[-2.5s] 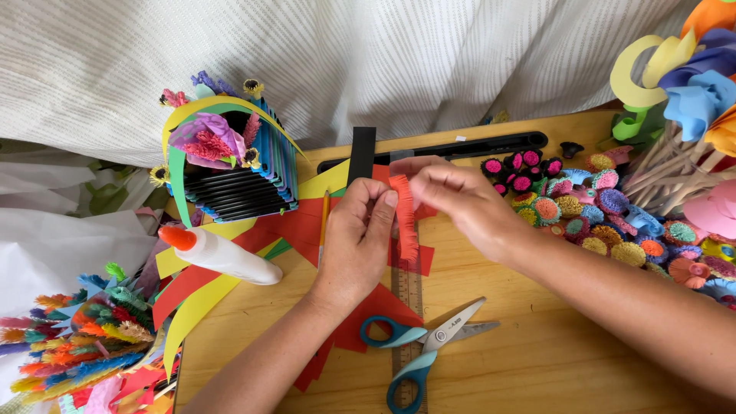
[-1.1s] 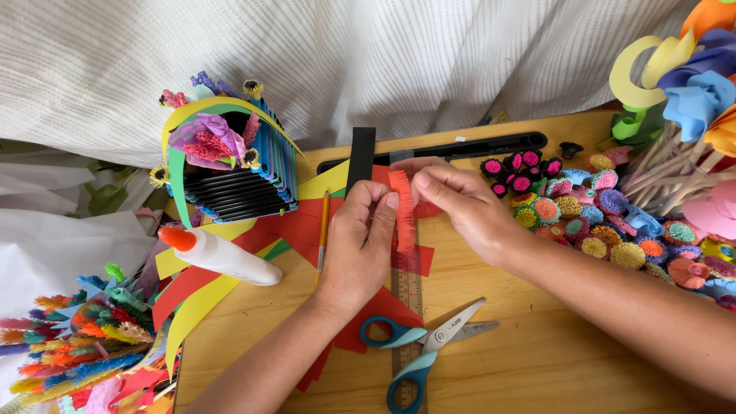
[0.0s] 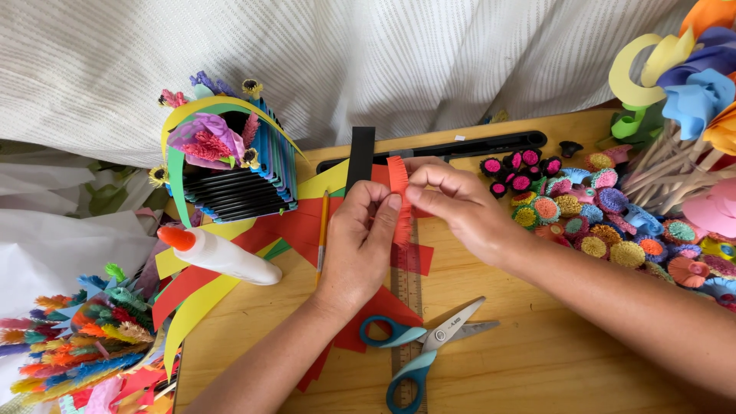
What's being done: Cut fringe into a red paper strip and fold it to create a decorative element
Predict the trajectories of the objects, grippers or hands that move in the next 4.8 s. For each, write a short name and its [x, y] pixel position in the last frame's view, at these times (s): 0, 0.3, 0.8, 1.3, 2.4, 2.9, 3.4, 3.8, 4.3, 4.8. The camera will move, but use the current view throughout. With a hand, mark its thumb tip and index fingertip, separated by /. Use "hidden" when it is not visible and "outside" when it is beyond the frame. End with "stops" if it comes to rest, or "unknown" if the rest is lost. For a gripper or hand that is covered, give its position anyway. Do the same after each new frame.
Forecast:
red fringed paper strip: [401, 198] [404, 198] [397, 186] [401, 188] stops
right hand: [409, 187]/[410, 208] [411, 189]/[414, 204] [427, 175]/[405, 197] [416, 180]/[418, 203] [411, 192]/[415, 211] [410, 191]/[408, 207] [405, 195]/[409, 211] [411, 182]/[408, 200] stops

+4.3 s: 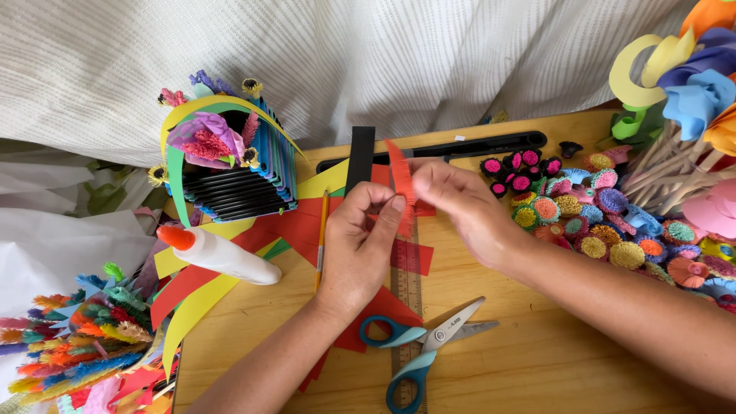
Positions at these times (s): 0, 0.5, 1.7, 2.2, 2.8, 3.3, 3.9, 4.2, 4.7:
right hand: [415, 179]/[418, 205] [412, 183]/[414, 201] [412, 187]/[414, 203] [396, 205]/[405, 212] [414, 185]/[414, 204] [413, 181]/[419, 206] [409, 186]/[413, 211] [418, 177]/[423, 204] [412, 186]/[410, 209]

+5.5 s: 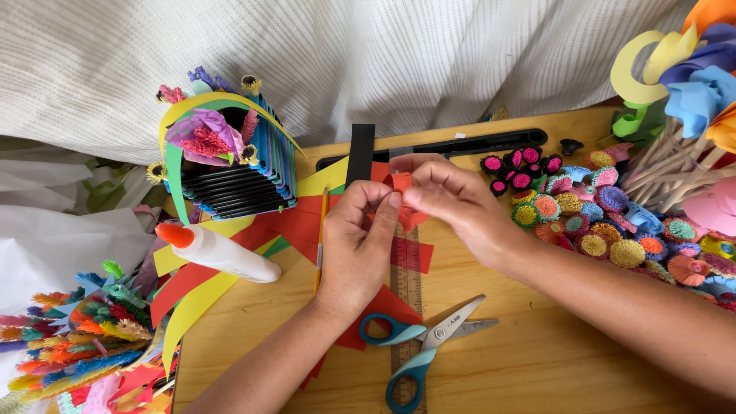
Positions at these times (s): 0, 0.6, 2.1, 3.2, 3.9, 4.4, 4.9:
right hand: [412, 189]/[416, 208] [403, 201]/[408, 210] [412, 187]/[422, 204] [405, 210]/[408, 211] [411, 192]/[417, 206] [406, 201]/[413, 214] [415, 182]/[417, 198]

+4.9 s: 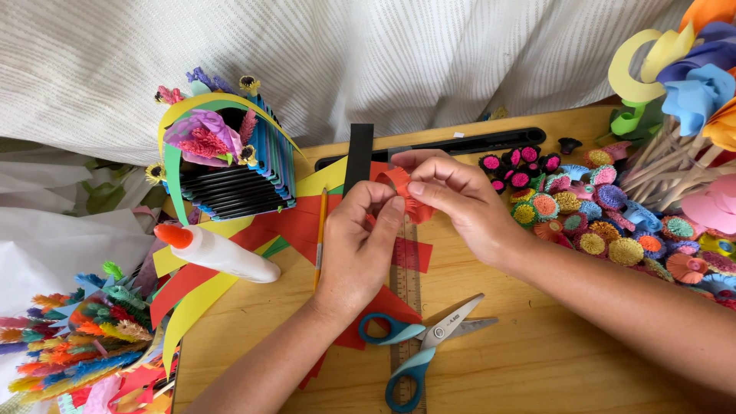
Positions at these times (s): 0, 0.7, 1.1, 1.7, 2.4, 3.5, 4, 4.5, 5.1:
red fringed paper strip: [404, 191] [401, 188] [403, 192] [401, 193] [405, 197] [406, 202] [404, 195] [404, 208] [404, 214]
right hand: [414, 181]/[416, 198] [410, 189]/[413, 199] [416, 178]/[418, 200] [414, 187]/[420, 206] [416, 181]/[421, 203] [412, 187]/[418, 204] [397, 213]/[405, 209] [406, 195]/[409, 202] [408, 194]/[414, 207]

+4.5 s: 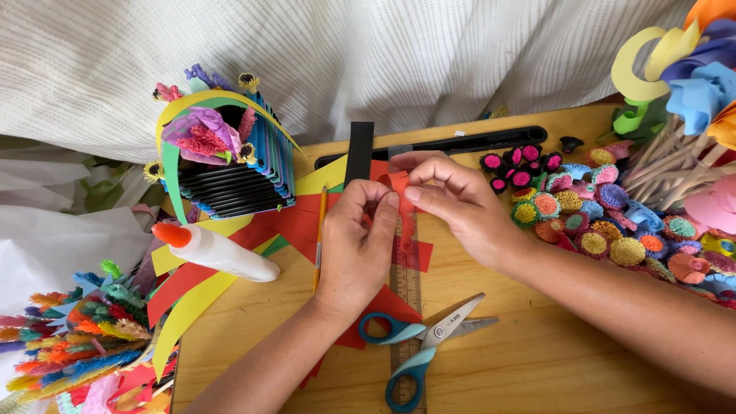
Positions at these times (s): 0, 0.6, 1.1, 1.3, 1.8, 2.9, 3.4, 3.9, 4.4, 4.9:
right hand: [407, 193]/[410, 200] [409, 191]/[415, 205] [416, 176]/[420, 197] [413, 173]/[414, 198] [406, 194]/[411, 208] [410, 186]/[413, 199] [428, 171]/[426, 201] [413, 176]/[420, 208] [410, 186]/[407, 198] [417, 177]/[413, 203]

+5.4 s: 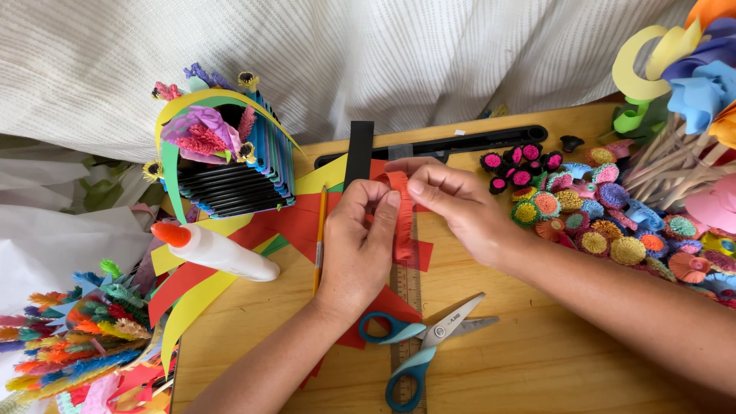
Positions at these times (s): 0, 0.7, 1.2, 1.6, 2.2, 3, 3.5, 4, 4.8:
red fringed paper strip: [404, 207] [404, 201] [405, 202] [409, 203] [410, 204] [406, 197] [409, 198] [405, 190] [402, 186]
right hand: [411, 186]/[413, 206] [417, 179]/[415, 201] [413, 180]/[411, 200] [414, 171]/[415, 196] [411, 187]/[415, 204] [417, 183]/[417, 203] [421, 171]/[418, 200] [413, 184]/[415, 199] [410, 188]/[412, 204]

